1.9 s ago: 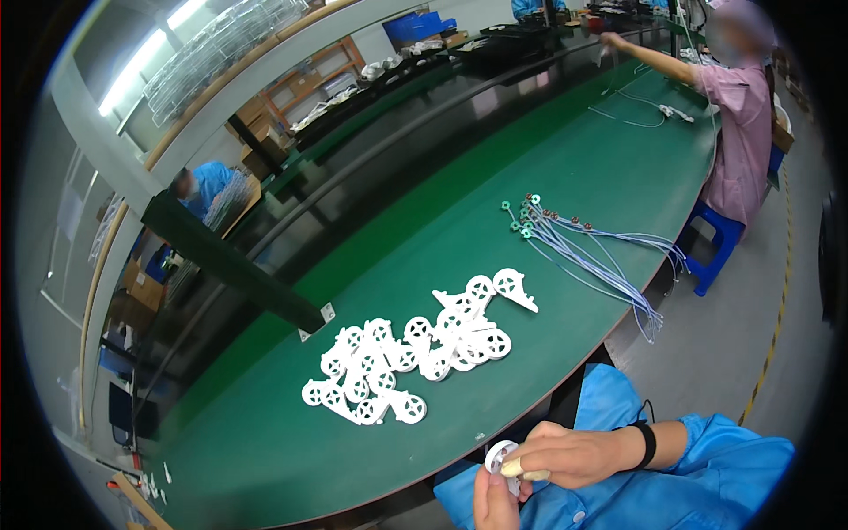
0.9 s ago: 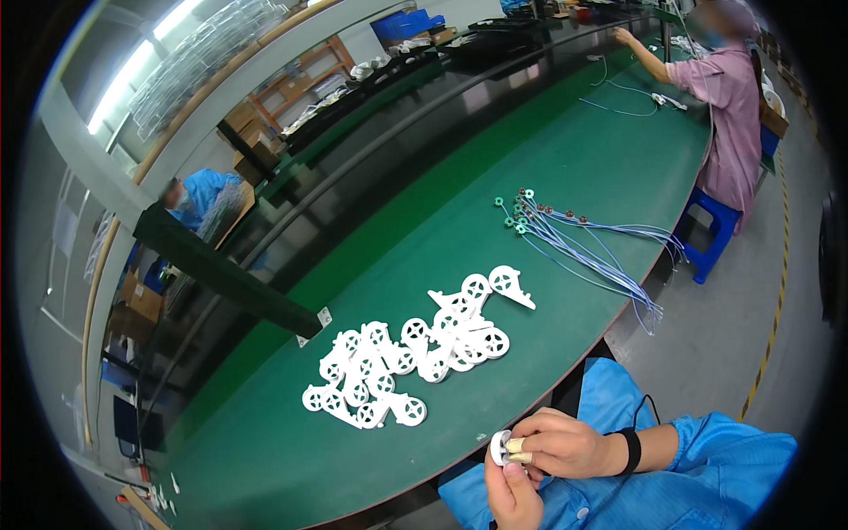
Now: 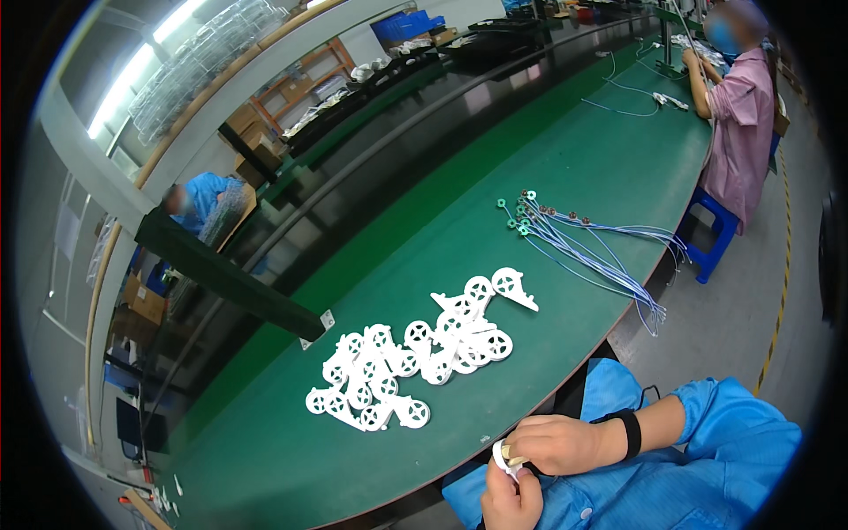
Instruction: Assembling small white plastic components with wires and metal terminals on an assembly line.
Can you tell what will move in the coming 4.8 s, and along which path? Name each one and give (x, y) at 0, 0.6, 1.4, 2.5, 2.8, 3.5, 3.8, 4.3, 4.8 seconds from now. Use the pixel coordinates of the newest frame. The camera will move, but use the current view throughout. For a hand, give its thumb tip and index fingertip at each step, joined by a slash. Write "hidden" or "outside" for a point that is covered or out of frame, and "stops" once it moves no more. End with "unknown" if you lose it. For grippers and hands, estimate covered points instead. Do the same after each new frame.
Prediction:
white plastic housing: (504, 460) (490, 464) (479, 471) (425, 141) (513, 74) stops
blue-white wire with round circuit board: (513, 490) (505, 499) hidden (393, 204) (456, 112) stops
white plastic housing: (437, 370) (437, 370) (437, 370) (437, 370) (437, 370) (448, 363) (450, 389) (511, 451) (524, 461)
left hand: (523, 468)/(508, 447) (503, 471)/(506, 456) (508, 466)/(497, 448) (410, 483)/(400, 469) (458, 385)/(448, 369) (447, 351)/(443, 343) (425, 371)/(421, 370) (495, 478)/(493, 446) (513, 485)/(520, 456)
right hand: (524, 459)/(510, 454) (528, 451)/(512, 435) (508, 465)/(497, 454) (572, 194)/(572, 191) (619, 240)/(620, 237) (584, 247)/(582, 244) (600, 238)/(594, 237) (608, 238)/(602, 226) (612, 238)/(606, 229)

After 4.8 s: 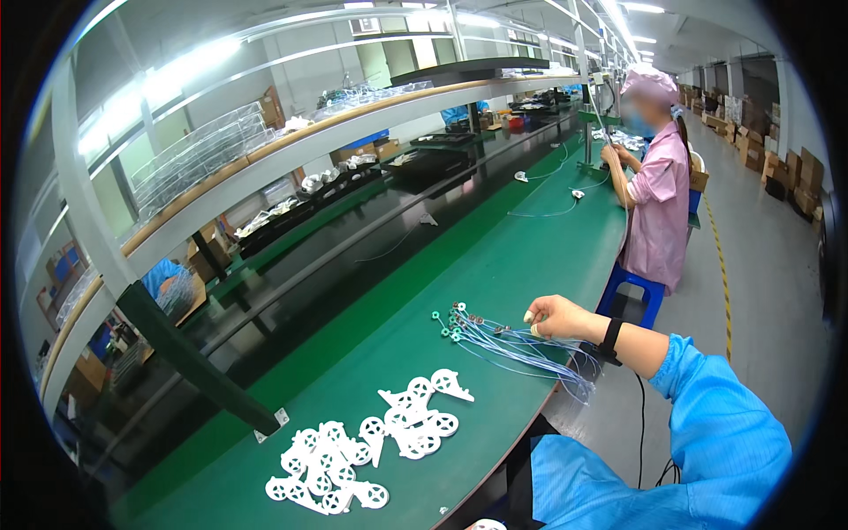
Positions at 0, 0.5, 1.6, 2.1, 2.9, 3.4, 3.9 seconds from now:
white plastic housing: (488, 526) (487, 521) (479, 501) (452, 521) (459, 521) (459, 529) outside
blue-white wire with round circuit board: hidden (534, 342) (630, 302) (554, 416) (552, 417) (590, 471) outside
left hand: outside/(482, 523) outside/(485, 525) (490, 516)/(482, 501) outside/(447, 517) (461, 528)/(453, 519) (460, 529)/(450, 522) outside
right hand: (537, 331)/(531, 325) (527, 337)/(532, 333) (686, 226)/(677, 201) (625, 317)/(609, 290) (626, 339)/(608, 309) (655, 382)/(627, 367) (509, 503)/(484, 494)

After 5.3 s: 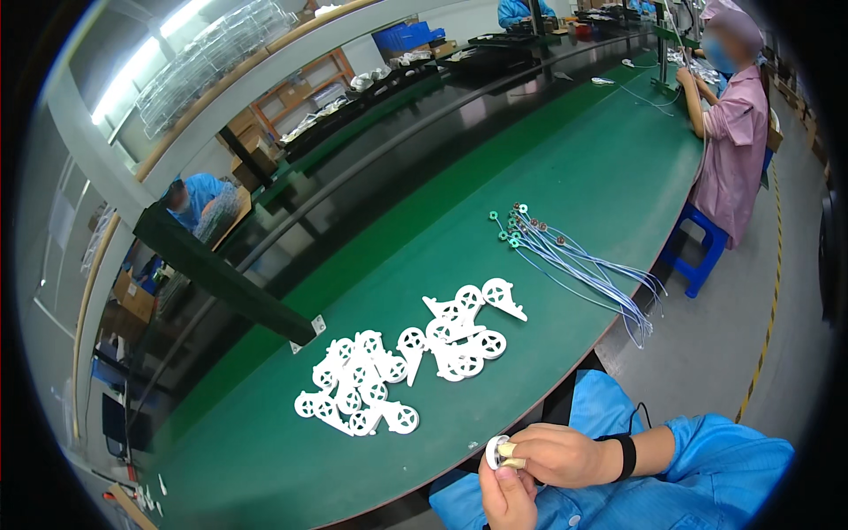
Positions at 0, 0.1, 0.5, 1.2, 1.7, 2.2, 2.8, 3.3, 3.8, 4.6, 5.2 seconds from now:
white plastic housing: (497, 454) (496, 458) (490, 472) (488, 478) (465, 486) (411, 477) (392, 507) (464, 173) (526, 126) stops
blue-white wire with round circuit board: (510, 452) hidden hidden hidden hidden hidden (436, 513) (470, 240) (449, 180) stops
white plastic housing: (400, 417) (400, 417) (400, 417) (400, 417) (400, 417) (400, 417) (400, 417) (400, 417) (400, 417) (410, 434) (437, 442)
left hand: (503, 469)/(501, 445) (503, 468)/(496, 446) (511, 468)/(492, 452) (510, 463)/(494, 446) (467, 464)/(498, 461) (476, 470)/(486, 463) (411, 495)/(426, 477) (399, 446)/(392, 434) (399, 428)/(390, 403) (417, 436)/(405, 434) (434, 443)/(426, 445)
right hand: (516, 460)/(508, 448) (515, 461)/(504, 452) (511, 462)/(501, 457) (513, 464)/(502, 455) (510, 465)/(490, 453) (490, 466)/(484, 461) (436, 469)/(414, 452) (574, 272)/(571, 262) (531, 323)/(535, 324) (570, 262)/(561, 257) (593, 251)/(596, 250)

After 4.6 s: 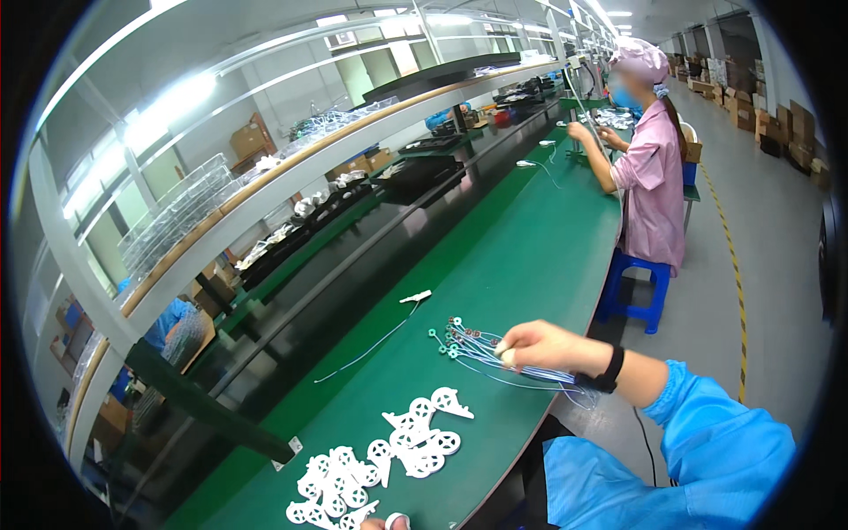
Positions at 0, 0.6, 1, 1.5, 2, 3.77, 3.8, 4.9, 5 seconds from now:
white plastic housing: (396, 522) (421, 525) (436, 519) (487, 519) (480, 529) outside outside (480, 528) (478, 529)
blue-white wire with round circuit board: hidden (535, 336) (577, 261) (617, 289) (567, 385) (512, 520) (514, 520) (500, 525) hidden
left hand: (403, 524)/(393, 524) (420, 526)/(414, 529) (432, 529)/(429, 527) (499, 520)/(495, 511) (504, 529)/(491, 519) outside outside outside/(482, 523) outside/(480, 524)
right hand: (506, 358)/(498, 355) (531, 339)/(534, 337) (570, 263)/(572, 263) (605, 248)/(605, 252) (542, 334)/(535, 333) (519, 484)/(504, 468) (520, 484)/(506, 469) outside/(490, 528) outside

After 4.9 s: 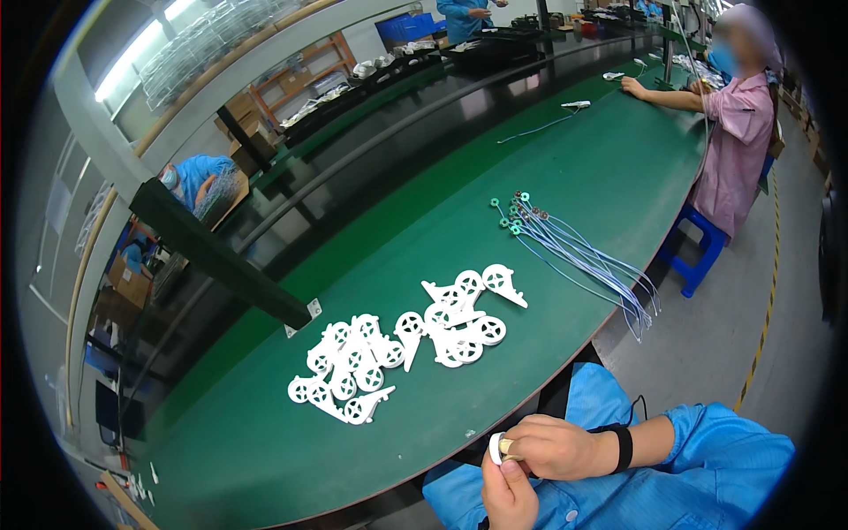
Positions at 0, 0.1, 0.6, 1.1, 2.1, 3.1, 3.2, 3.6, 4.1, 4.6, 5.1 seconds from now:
white plastic housing: (498, 449) (495, 451) (491, 455) (489, 455) (464, 463) (433, 118) (462, 102) stops
blue-white wire with round circuit board: (511, 448) hidden hidden hidden hidden hidden (417, 147) stops
white plastic housing: (500, 281) (500, 281) (500, 281) (500, 281) (500, 281) (500, 281) (500, 281) (503, 283) (535, 373) (522, 444) (518, 444)
blue-white wire with round circuit board: hidden hidden hidden hidden hidden hidden hidden (586, 257) (598, 250) (599, 190) (628, 151)
left hand: (508, 462)/(496, 441) (508, 464)/(494, 443) (506, 464)/(489, 447) (475, 459)/(495, 449) (460, 469)/(478, 452) (453, 404)/(443, 389) (487, 333)/(474, 335) (506, 302)/(490, 298) (531, 393)/(525, 374) (527, 468)/(523, 442) (524, 466)/(513, 440)
right hand: (516, 459)/(508, 452) (512, 461)/(504, 454) (507, 462)/(503, 456) (510, 459)/(492, 445) (487, 468)/(473, 452) (612, 247)/(608, 245) (615, 258)/(613, 258) (585, 281)/(586, 280) (600, 253)/(599, 257) (603, 197)/(606, 202) (630, 153)/(635, 161)

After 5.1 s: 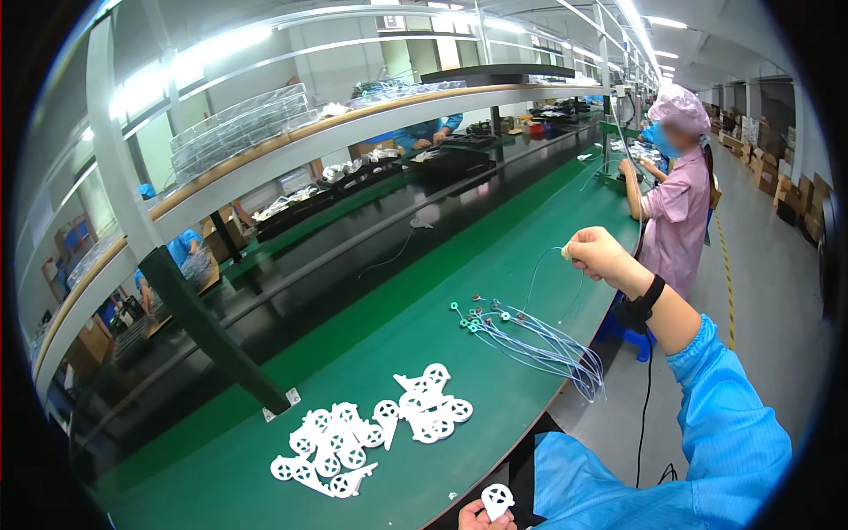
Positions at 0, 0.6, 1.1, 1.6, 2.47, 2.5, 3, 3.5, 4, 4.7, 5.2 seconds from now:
white plastic housing: (498, 501) (485, 503) (453, 518) (462, 513) outside outside outside (456, 522) (483, 514) (492, 484) (485, 485)
blue-white wire with round circuit board: (564, 250) (575, 278) (523, 409) (516, 441) (489, 499) (489, 498) (490, 500) (500, 517) (496, 514) (507, 494) (508, 505)
left hand: (507, 519)/(492, 500) (506, 514)/(491, 500) (480, 522)/(461, 512) (485, 515)/(465, 509) outside outside outside (463, 529)/(462, 521) (489, 519)/(484, 504) (488, 494)/(493, 475) (475, 494)/(497, 489)
right hand: (566, 252)/(571, 257) (576, 276)/(577, 286) (530, 407)/(523, 412) (520, 435)/(515, 440) (517, 437)/(505, 424) (518, 440)/(505, 426) (536, 455)/(523, 437) (574, 514)/(560, 523) (506, 514)/(497, 509) (510, 483)/(507, 474) (505, 485)/(494, 469)

